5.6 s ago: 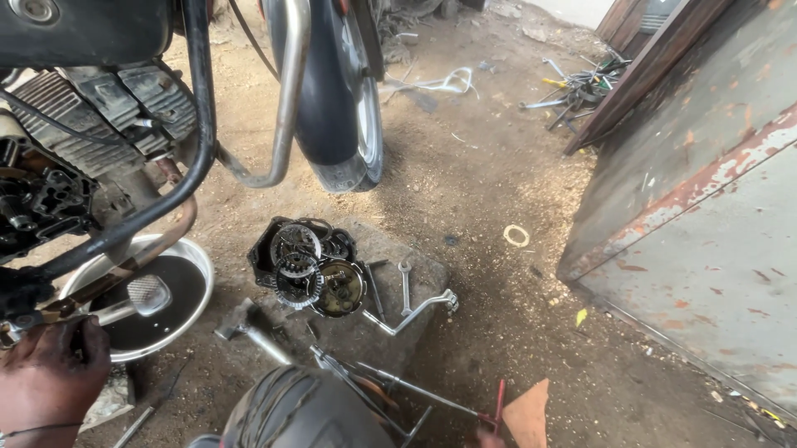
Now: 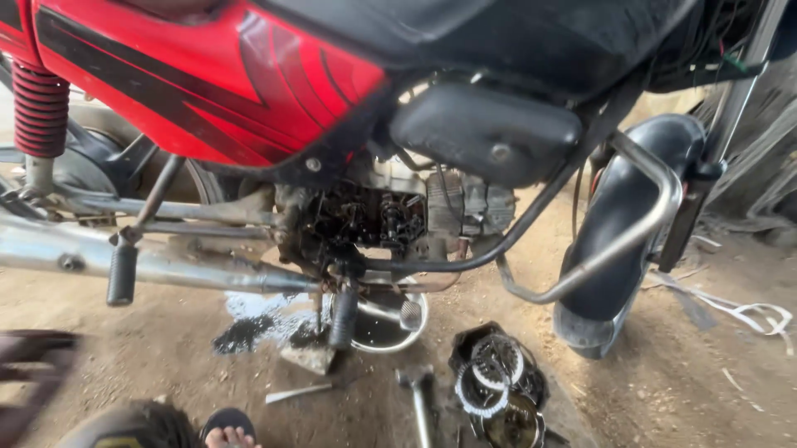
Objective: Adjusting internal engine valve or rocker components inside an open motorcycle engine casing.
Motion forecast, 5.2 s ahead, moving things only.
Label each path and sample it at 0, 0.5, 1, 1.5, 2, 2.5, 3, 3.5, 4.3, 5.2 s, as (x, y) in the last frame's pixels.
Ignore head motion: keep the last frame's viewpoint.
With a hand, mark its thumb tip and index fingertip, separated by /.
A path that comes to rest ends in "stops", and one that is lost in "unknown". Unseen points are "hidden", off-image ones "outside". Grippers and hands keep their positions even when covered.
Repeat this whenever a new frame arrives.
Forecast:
thin metal wire pick: hidden hidden hidden (429, 248) (431, 246) (424, 247) (423, 253) (430, 250) (423, 255) (398, 259)

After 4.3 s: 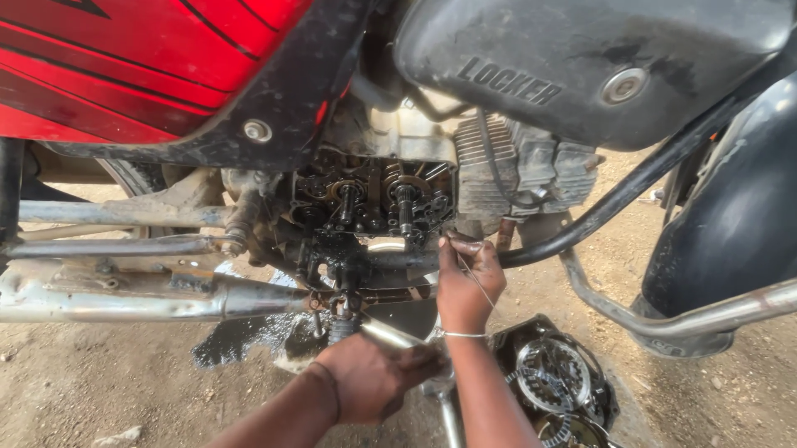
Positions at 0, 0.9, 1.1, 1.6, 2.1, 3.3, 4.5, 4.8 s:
thin metal wire pick: (476, 279) (436, 282) (428, 277) (432, 273) (471, 299) (436, 280) (470, 298) (467, 287)
right hand: (442, 243)/(450, 244) (425, 243)/(430, 234) (422, 237)/(426, 228) (429, 234)/(428, 237) (444, 248)/(443, 244) (427, 241)/(432, 230) (438, 251)/(439, 248) (438, 239)/(438, 236)

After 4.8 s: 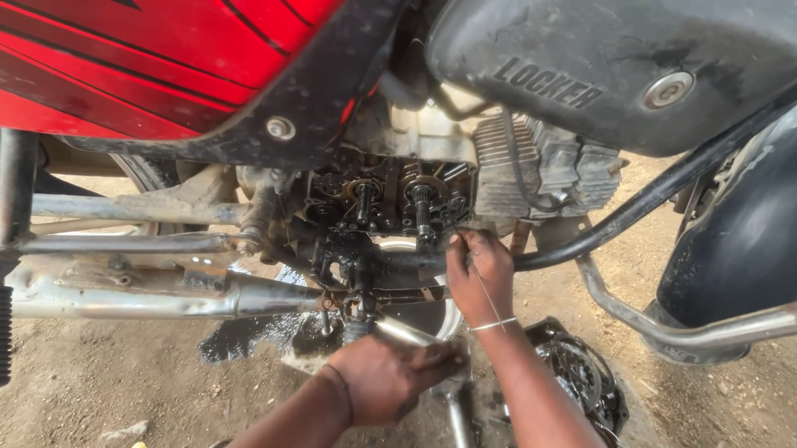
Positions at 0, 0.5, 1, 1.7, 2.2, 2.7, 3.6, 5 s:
thin metal wire pick: (484, 289) (479, 283) (489, 270) (515, 231) (507, 249) (450, 269) hidden (469, 275)
right hand: (456, 239)/(456, 235) (453, 236)/(454, 231) (457, 226)/(455, 228) (463, 218)/(460, 222) (463, 221)/(461, 221) (447, 249)/(454, 235) (459, 262)/(460, 252) (453, 245)/(457, 231)

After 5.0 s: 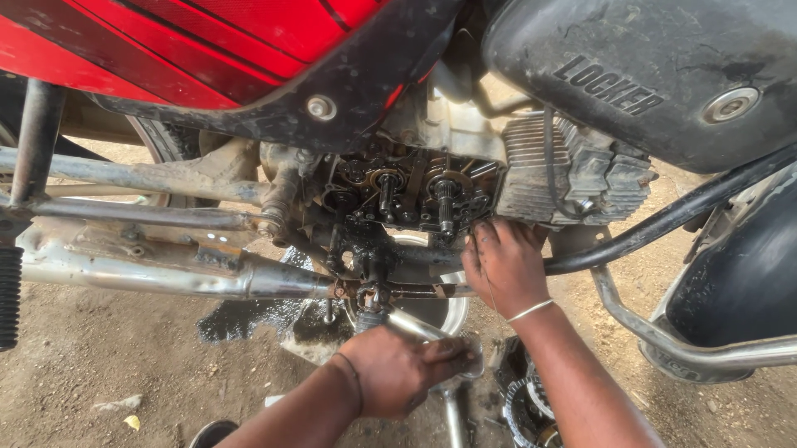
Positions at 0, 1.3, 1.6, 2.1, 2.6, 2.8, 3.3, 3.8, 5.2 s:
thin metal wire pick: (484, 274) (481, 279) (479, 275) (471, 268) (520, 271) (524, 275) (508, 276) (503, 275) (468, 268)

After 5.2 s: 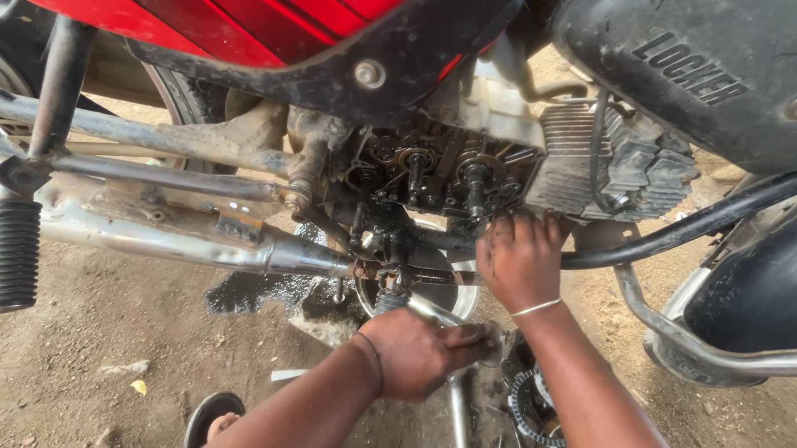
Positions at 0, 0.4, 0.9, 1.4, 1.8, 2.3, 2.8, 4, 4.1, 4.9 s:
thin metal wire pick: (491, 259) (489, 260) (511, 263) (524, 286) (535, 306) (553, 302) (558, 246) (561, 260) (562, 262) (536, 259)
left hand: (440, 360)/(493, 352) (440, 366)/(479, 356) (441, 376)/(478, 359) (448, 372)/(484, 363) (432, 372)/(488, 354) (458, 366)/(484, 351) (482, 247)/(475, 226) (496, 251)/(495, 228) (498, 252)/(497, 228) (494, 241)/(492, 226)
right hand: (493, 232)/(501, 221) (488, 229)/(497, 224) (493, 226)/(505, 225) (498, 231)/(503, 238) (516, 252)/(516, 246) (530, 244)/(525, 231) (519, 230)/(515, 222) (512, 224)/(513, 212) (514, 225)/(514, 215) (504, 238)/(507, 228)

